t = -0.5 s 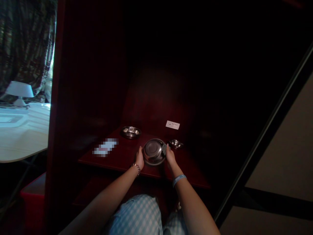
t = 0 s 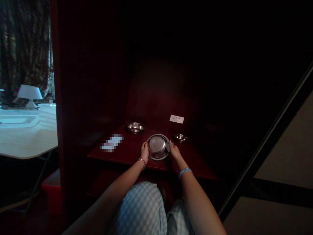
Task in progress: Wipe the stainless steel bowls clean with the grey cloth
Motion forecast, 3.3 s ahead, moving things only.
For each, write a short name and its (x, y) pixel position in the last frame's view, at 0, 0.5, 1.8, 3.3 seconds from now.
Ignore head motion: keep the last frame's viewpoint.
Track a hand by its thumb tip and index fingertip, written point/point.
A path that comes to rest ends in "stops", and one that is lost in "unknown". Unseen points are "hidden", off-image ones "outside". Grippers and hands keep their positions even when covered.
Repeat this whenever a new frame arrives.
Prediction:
right hand: (168, 140)/(166, 146) (174, 136)/(169, 140) (163, 139)/(165, 137) (157, 149)/(160, 150)

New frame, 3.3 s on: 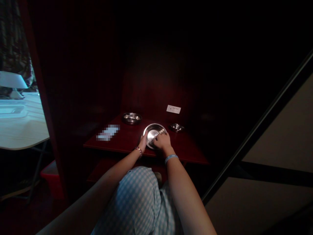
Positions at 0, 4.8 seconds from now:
right hand: (154, 138)/(157, 139) (166, 132)/(166, 135)

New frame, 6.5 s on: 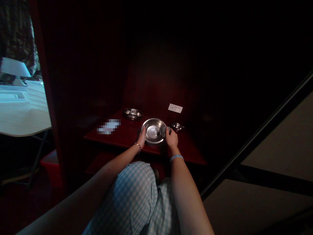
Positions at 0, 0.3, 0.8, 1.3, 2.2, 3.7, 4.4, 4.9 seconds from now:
grey cloth: (163, 131) (165, 129) (167, 125) (158, 134) (152, 136) (164, 127) (177, 128) (171, 133)
right hand: (167, 127)/(166, 130) (170, 125)/(168, 127) (170, 124)/(170, 123) (157, 132)/(159, 130) (153, 139)/(151, 133) (168, 126)/(163, 125) (179, 129)/(179, 126) (175, 128)/(171, 128)

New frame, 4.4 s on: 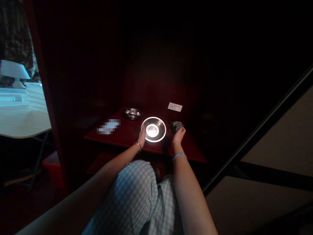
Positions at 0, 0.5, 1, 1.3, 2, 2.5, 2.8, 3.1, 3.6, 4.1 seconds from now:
grey cloth: (177, 127) (171, 132) (171, 138) (170, 141) (169, 141) (170, 141) (169, 141) (169, 140) stops
right hand: (179, 128)/(179, 125) (175, 127)/(171, 127) unknown

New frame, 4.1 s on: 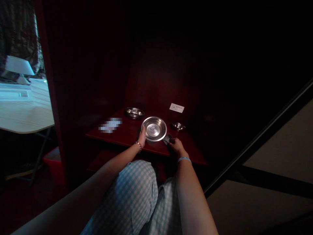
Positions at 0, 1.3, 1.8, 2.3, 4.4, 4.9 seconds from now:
large stainless steel bowl: (154, 129) (155, 130) (155, 130) (155, 130) (155, 130) (162, 127)
grey cloth: (168, 140) hidden (167, 141) (165, 143) (165, 130) (168, 131)

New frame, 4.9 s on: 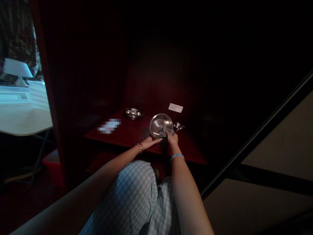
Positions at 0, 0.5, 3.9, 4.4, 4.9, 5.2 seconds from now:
large stainless steel bowl: (161, 127) (160, 131) (159, 134) (157, 130) stops
left hand: (162, 139)/(162, 134) (157, 136)/(158, 134) (156, 136)/(157, 135) (153, 132)/(153, 134) stops
right hand: (166, 131)/(165, 131) (165, 133)/(167, 132) (154, 129)/(153, 123) (165, 131)/(167, 129) (163, 132)/(166, 131) (166, 128)/(169, 126)

